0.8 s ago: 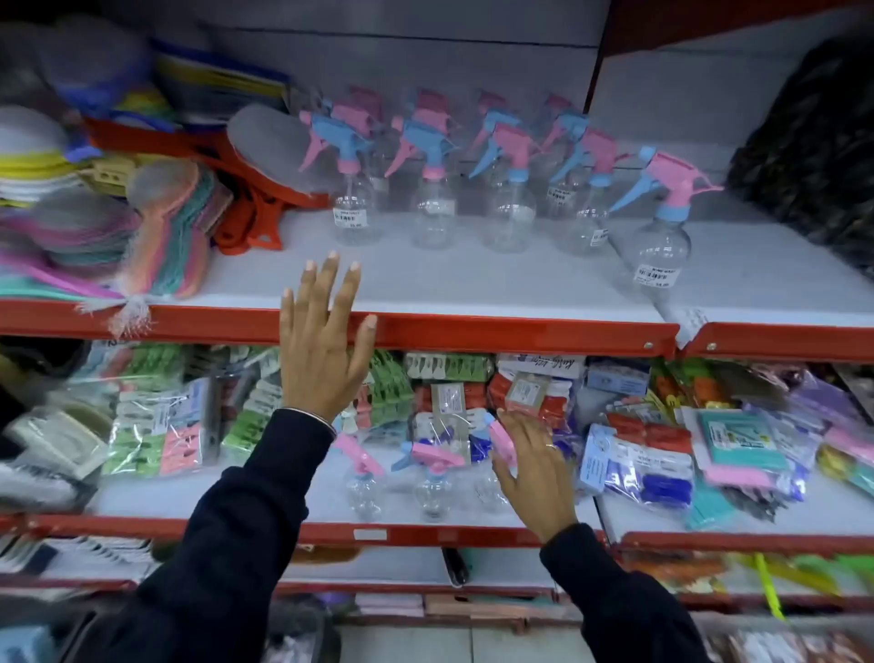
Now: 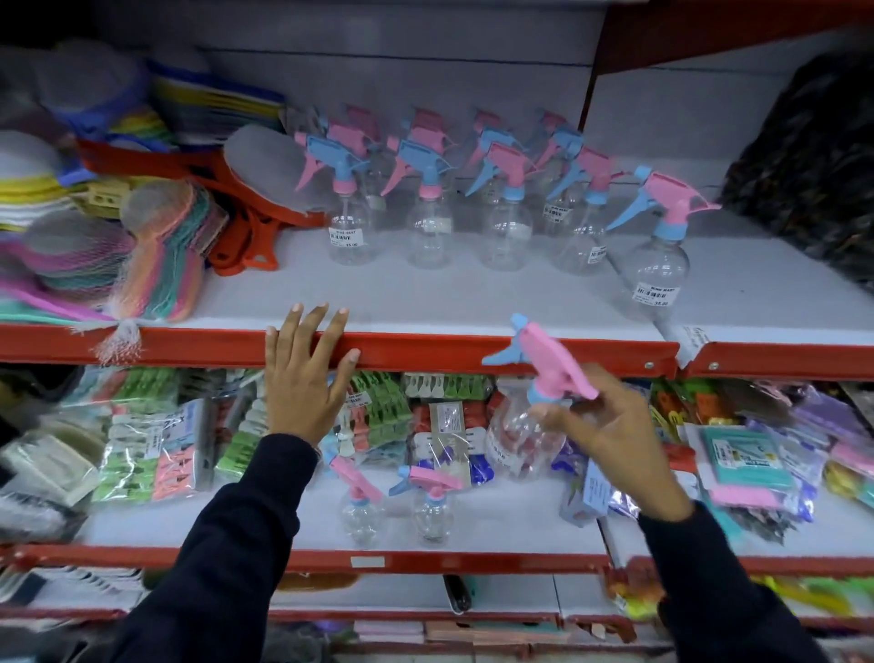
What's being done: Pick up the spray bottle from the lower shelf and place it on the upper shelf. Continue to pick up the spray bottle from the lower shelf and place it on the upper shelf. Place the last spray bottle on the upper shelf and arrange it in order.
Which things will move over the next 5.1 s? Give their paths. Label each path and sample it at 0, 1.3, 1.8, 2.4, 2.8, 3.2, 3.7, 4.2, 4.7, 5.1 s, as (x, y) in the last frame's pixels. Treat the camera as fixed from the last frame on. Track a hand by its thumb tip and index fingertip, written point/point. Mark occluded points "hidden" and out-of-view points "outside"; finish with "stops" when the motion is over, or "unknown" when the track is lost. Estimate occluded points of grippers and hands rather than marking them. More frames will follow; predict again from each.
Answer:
clear spray bottle with pink head: (533, 405) (521, 243) stops
clear spray bottle with pink head: (433, 507) (433, 507) (431, 503) (446, 336) (418, 238) (410, 240) (386, 236) stops
clear spray bottle with pink head: (361, 507) (361, 507) (361, 507) (361, 507) (361, 507) (361, 507) (361, 507) (362, 504) (315, 318) (308, 229)
left hand: (352, 346)/(340, 311) (347, 339)/(337, 304) (321, 342)/(313, 303) (321, 342)/(316, 305) (321, 341)/(317, 306) (323, 343)/(320, 307) (290, 341)/(283, 303) (246, 340)/(241, 303) stops
right hand: (534, 415)/(543, 378) (540, 246)/(559, 219) (425, 518)/(431, 473) (450, 339)/(471, 303) (411, 225)/(437, 219) (410, 222)/(431, 221) (398, 285)/(408, 266) (347, 502)/(358, 479) (302, 308)/(327, 275) (292, 210)/(319, 200)

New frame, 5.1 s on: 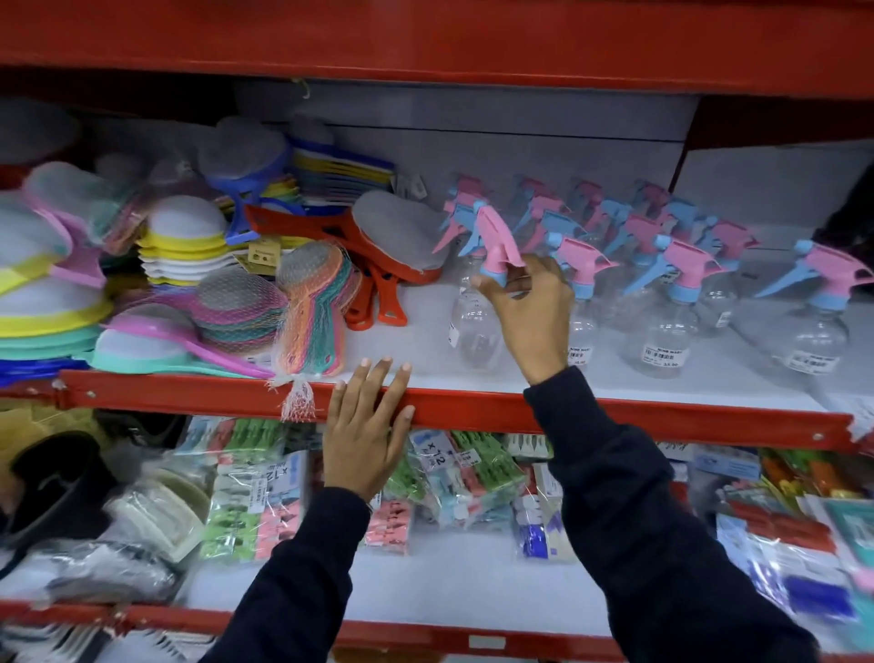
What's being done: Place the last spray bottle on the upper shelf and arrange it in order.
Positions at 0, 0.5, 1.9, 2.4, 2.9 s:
left hand: (407, 399)/(401, 363) (409, 403)/(402, 366) (576, 359)/(540, 308) (663, 352)/(640, 306) (686, 365)/(636, 318)
right hand: (474, 276)/(495, 267) (473, 289)/(513, 265) (622, 302)/(585, 331) (748, 317)/(716, 303) (764, 306)/(705, 339)

